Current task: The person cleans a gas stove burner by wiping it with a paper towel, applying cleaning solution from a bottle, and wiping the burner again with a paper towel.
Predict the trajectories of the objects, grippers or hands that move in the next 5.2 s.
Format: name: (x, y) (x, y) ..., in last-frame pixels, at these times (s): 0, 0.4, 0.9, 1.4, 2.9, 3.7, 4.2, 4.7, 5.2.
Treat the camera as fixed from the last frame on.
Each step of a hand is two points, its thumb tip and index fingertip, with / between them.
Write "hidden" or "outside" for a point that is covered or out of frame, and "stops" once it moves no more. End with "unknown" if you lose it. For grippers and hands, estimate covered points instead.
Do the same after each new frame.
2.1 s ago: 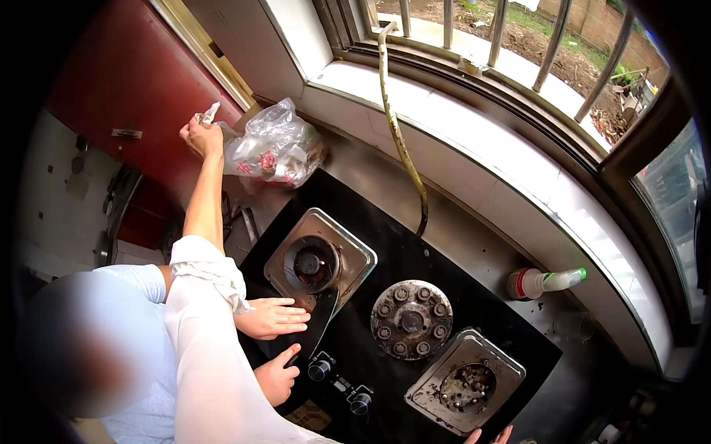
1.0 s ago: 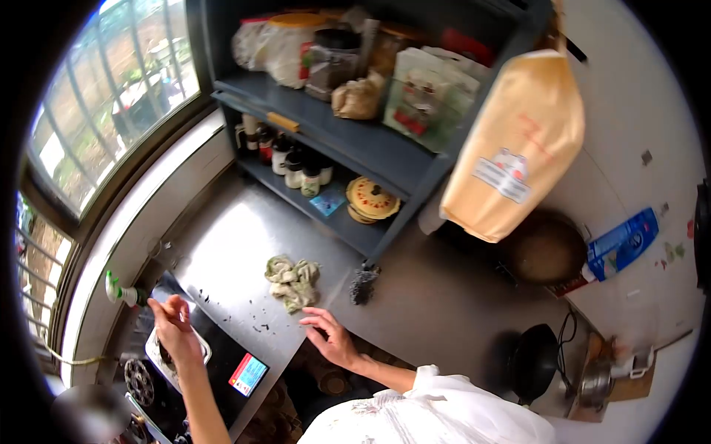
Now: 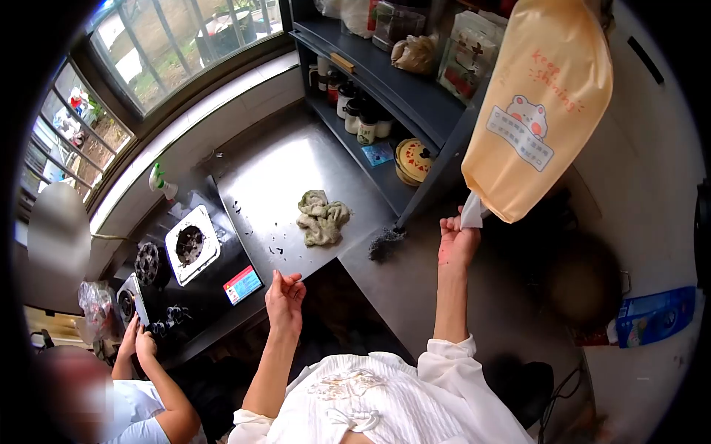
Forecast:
white paper towel: (471, 211) (468, 214) (357, 248) (237, 275) (204, 260) (209, 255) (171, 256) (194, 249) (192, 249)
left hand: (271, 271)/(284, 283) (294, 266)/(306, 280) (340, 279)/(314, 242) (231, 284)/(234, 282) (206, 276)/(206, 263) (216, 274)/(213, 254) (167, 266)/(168, 256) (193, 257)/(196, 248) (188, 256)/(188, 251)
right hand: (464, 208)/(460, 204) (455, 220)/(454, 217) (368, 269)/(366, 257) (260, 286)/(257, 283) (267, 236)/(266, 237) (259, 239)/(258, 241) (257, 230)/(256, 227) (223, 249)/(224, 227) (225, 249)/(224, 231)

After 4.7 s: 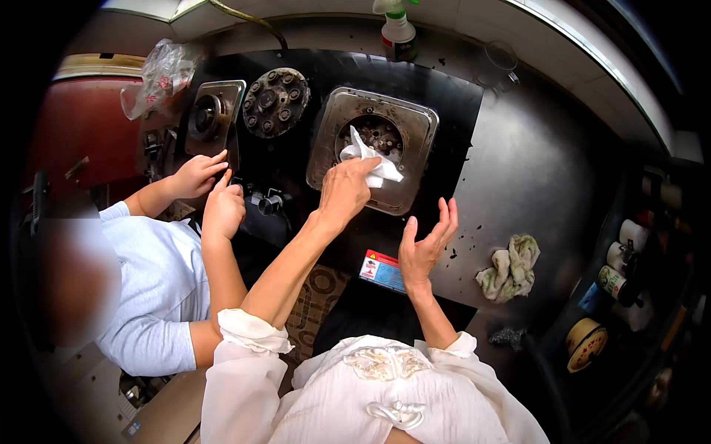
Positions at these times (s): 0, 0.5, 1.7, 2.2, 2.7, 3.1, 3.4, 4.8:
white paper towel: (370, 161) (368, 159) (376, 156) (379, 152) (381, 144) (358, 153) (358, 157) (322, 144)
left hand: (361, 172)/(374, 159) (354, 163)/(359, 156) (375, 173)/(378, 170) (385, 173)/(389, 165) (386, 163)/(398, 152) (342, 167)/(351, 159) (343, 156)/(348, 150) (311, 130)/(308, 122)
right hand: (413, 219)/(442, 200) (415, 220)/(437, 200) (418, 219)/(429, 204) stops

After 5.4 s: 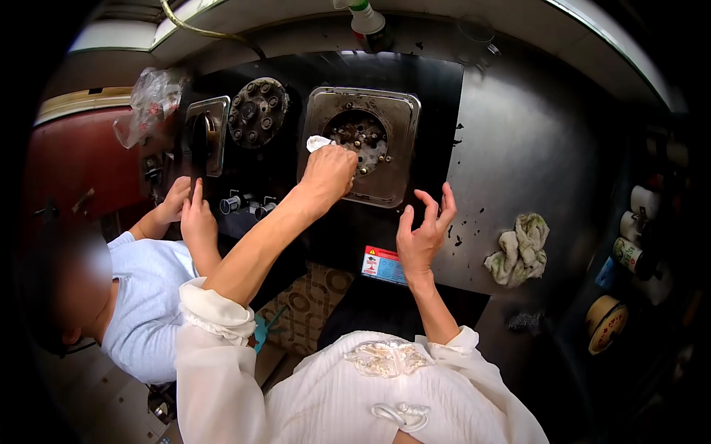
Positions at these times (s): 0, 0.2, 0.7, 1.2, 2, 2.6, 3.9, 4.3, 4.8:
white paper towel: (319, 144) (342, 179) (360, 143) (369, 129) (366, 129) (365, 120) (367, 121) (367, 130) (330, 139)
left hand: (345, 169)/(340, 168) (342, 162)/(340, 156) (365, 153)/(356, 117) (358, 141)/(370, 120) (362, 140)/(375, 123) (378, 133)/(380, 124) (376, 131)/(378, 128) (357, 127)/(362, 123) (299, 129)/(307, 124)

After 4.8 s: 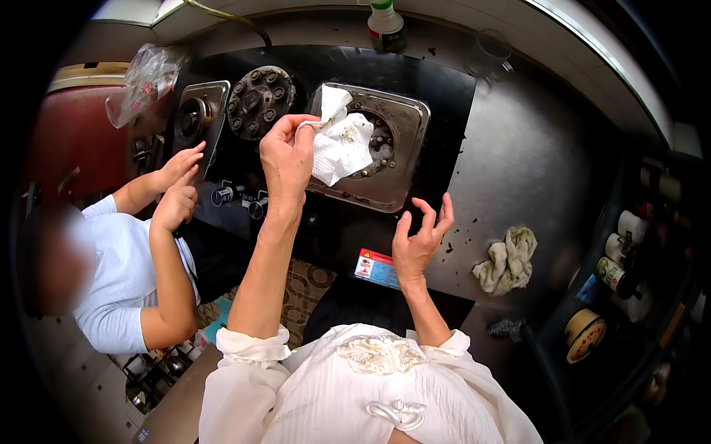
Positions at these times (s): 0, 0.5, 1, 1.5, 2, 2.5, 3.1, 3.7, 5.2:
white paper towel: (339, 140) (330, 190) (340, 200) (322, 201) (360, 176) (368, 174) (360, 178) (354, 175) (362, 171)
left hand: (307, 126)/(316, 122) (323, 154)/(328, 150) (324, 176)/(335, 170) (324, 198)/(331, 189) (352, 152)/(351, 146) (355, 144)/(355, 138) (349, 153)/(359, 141) (345, 156)/(350, 145) (352, 154)/(360, 142)
right hand: (407, 213)/(416, 201) (410, 217)/(420, 200) (379, 188)/(377, 189) (325, 218)/(320, 202) (407, 211)/(405, 195) (401, 212)/(398, 195) stops

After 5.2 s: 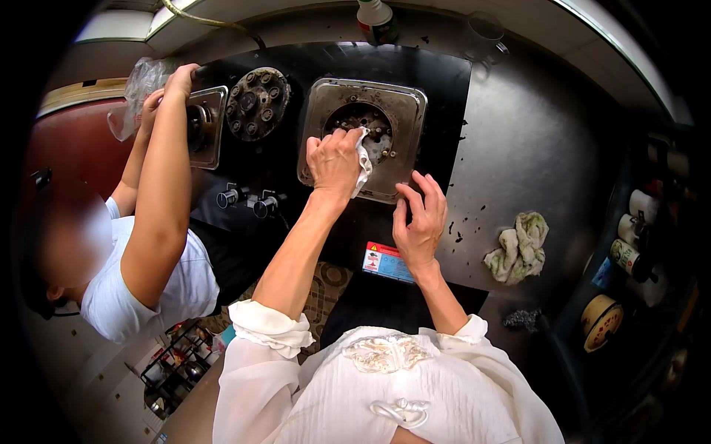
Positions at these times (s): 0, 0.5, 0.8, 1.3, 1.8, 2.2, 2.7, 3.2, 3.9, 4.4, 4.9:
white paper towel: (363, 163) (344, 179) (356, 188) (358, 205) (331, 151) (314, 123) (309, 145) (329, 116) (360, 123) (364, 121) (334, 101)
left hand: (352, 147)/(359, 134) (318, 165)/(321, 156) (332, 170)/(328, 167) (365, 210)/(357, 197) (326, 157)/(315, 146) (312, 120)/(302, 117) (309, 147)/(298, 138) (324, 121)/(320, 107) (348, 128)/(350, 126) (345, 125)/(356, 119) (319, 107)/(322, 97)
right hand: (405, 203)/(402, 187) (403, 201)/(401, 187) (396, 210)/(408, 189) (370, 217)/(369, 204) (420, 183)/(420, 166) (416, 146)/(412, 130) (422, 142)/(424, 118) (426, 158)/(435, 130) stops

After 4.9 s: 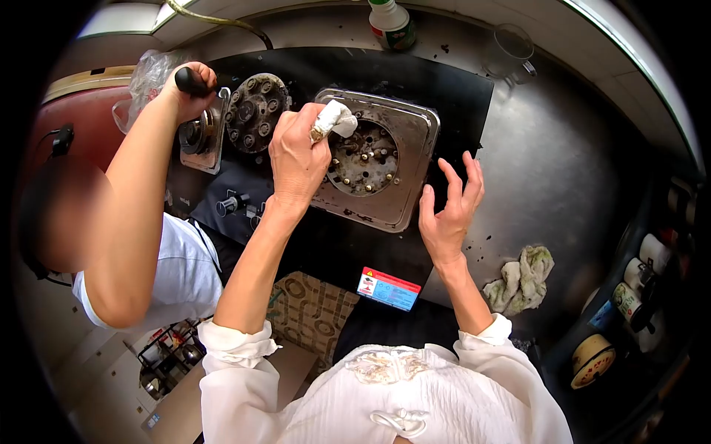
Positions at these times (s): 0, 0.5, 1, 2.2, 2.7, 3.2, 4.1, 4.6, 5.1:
white paper towel: (336, 120) (360, 134) (360, 135) (358, 137) (311, 139) (360, 134) (371, 146) stops
left hand: (319, 125)/(323, 114) (356, 151)/(358, 143) (354, 148)/(361, 139) (353, 152)/(361, 140) (321, 139)/(316, 131) (360, 135)/(349, 122) (356, 151)/(369, 133) (362, 147)/(375, 134) (361, 150)/(375, 130)

